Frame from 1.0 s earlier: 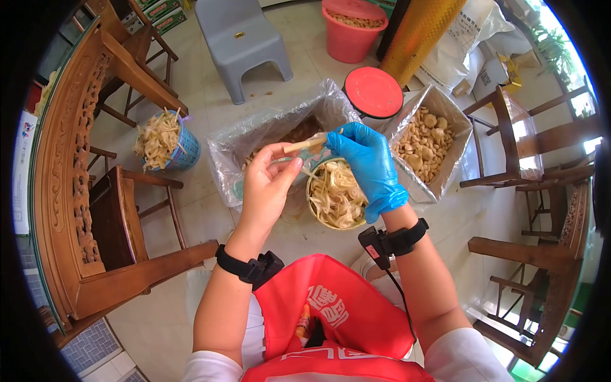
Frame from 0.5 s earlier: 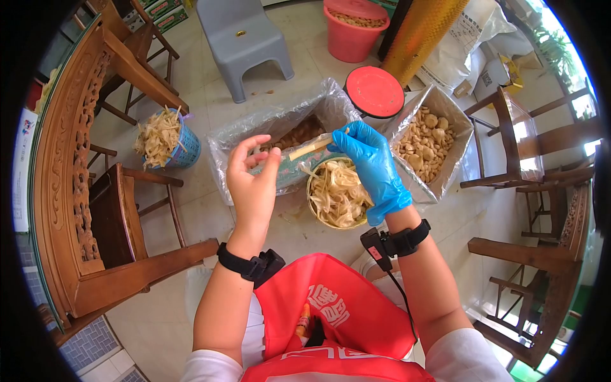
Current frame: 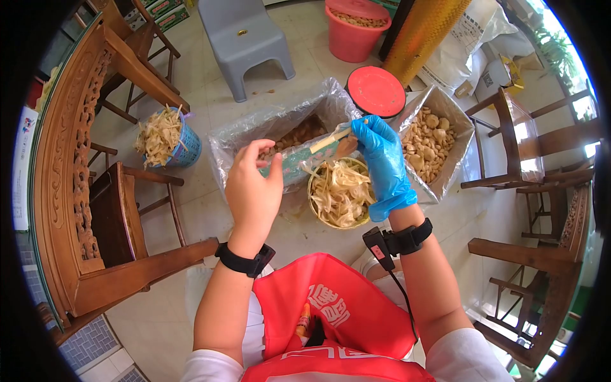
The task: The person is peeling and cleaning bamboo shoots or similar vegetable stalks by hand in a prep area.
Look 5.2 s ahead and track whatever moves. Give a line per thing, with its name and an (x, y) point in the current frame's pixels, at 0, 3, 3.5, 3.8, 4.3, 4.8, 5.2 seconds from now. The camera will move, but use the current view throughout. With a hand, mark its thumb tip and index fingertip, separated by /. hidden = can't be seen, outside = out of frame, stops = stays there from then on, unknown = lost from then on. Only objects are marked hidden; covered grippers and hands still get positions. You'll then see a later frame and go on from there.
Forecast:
pale garlic-like bulb with stalk and husk: (334, 139) hidden hidden hidden hidden (320, 179) (314, 181)

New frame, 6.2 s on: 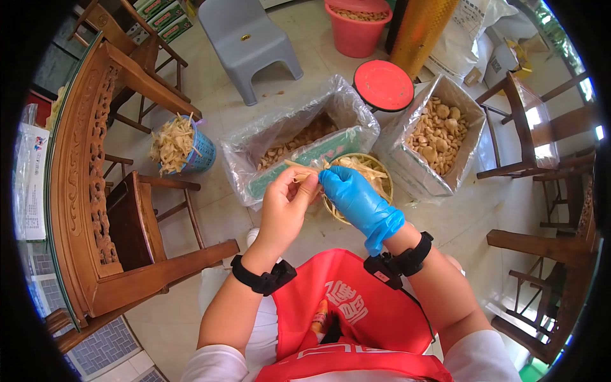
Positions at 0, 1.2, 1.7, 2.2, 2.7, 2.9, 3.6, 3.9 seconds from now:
pale garlic-like bulb with stalk and husk: (313, 176) (335, 164) (338, 163) (329, 171) (328, 173) (340, 157) (338, 156) (325, 173)
left hand: (315, 175)/(320, 177) (305, 172)/(304, 165) (313, 186)/(303, 155) (328, 200)/(328, 157) (332, 202)/(331, 162) (321, 194)/(313, 157) (326, 188)/(321, 176) (328, 193)/(319, 172)
right hand: (325, 176)/(320, 188) (355, 152)/(349, 163) (353, 151)/(350, 164) (332, 167)/(338, 174) (334, 170)/(341, 173) (351, 152)/(354, 162) (351, 149)/(347, 160) (340, 158)/(336, 172)

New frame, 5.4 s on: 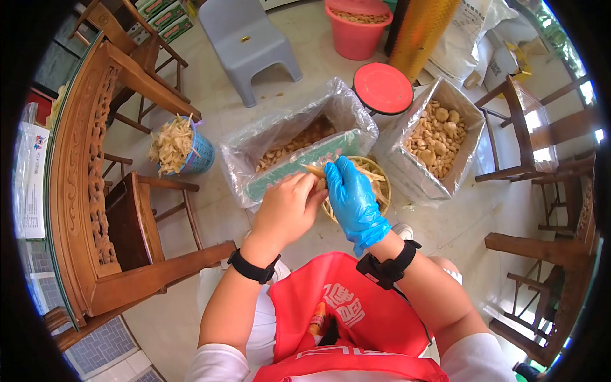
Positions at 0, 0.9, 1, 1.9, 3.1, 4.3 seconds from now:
pale garlic-like bulb with stalk and husk: (320, 176) (344, 150) (338, 152) (356, 141) (306, 156) (327, 176)
left hand: (321, 193)/(312, 187) (274, 177)/(267, 170) (266, 161)/(253, 147) (325, 174)/(325, 154) (299, 153)/(303, 150) (326, 171)/(330, 154)
right hand: (329, 166)/(332, 171) (359, 149)/(350, 161) (353, 150)/(346, 165) (372, 139)/(360, 150) (361, 144)/(354, 156) (333, 159)/(335, 173)

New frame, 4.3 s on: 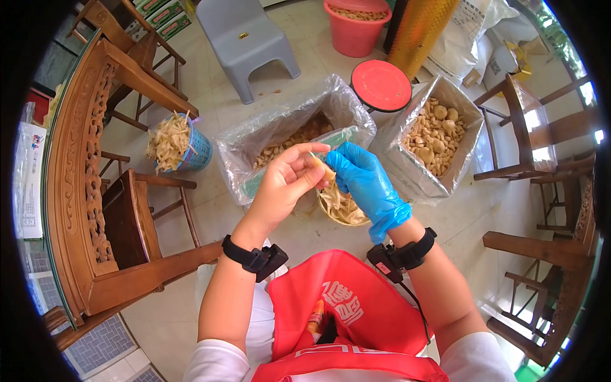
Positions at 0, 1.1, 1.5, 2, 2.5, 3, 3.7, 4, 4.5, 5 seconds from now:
left hand: (323, 168)/(327, 151) (327, 168)/(330, 157) (347, 194)/(338, 164) (334, 205)/(328, 183) (304, 218)/(298, 203) (275, 187)/(273, 173) (285, 212)/(283, 195) (281, 209)/(283, 197) (281, 213)/(283, 198) (281, 213)/(279, 194)
right hand: (330, 156)/(332, 170) (339, 156)/(337, 168) (361, 173)/(364, 164) (361, 182)/(363, 168) (333, 166)/(347, 140) (309, 170)/(317, 168) (308, 144)/(320, 137) (305, 141)/(317, 134) (298, 142)/(309, 134) (294, 145)/(305, 133)

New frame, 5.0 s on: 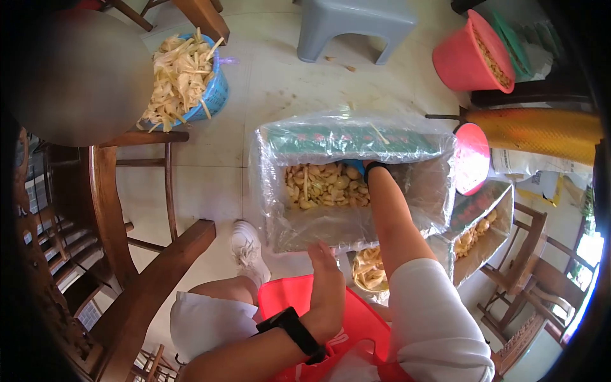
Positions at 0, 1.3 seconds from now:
right hand: (341, 153)/(356, 141) (322, 166)/(324, 174)

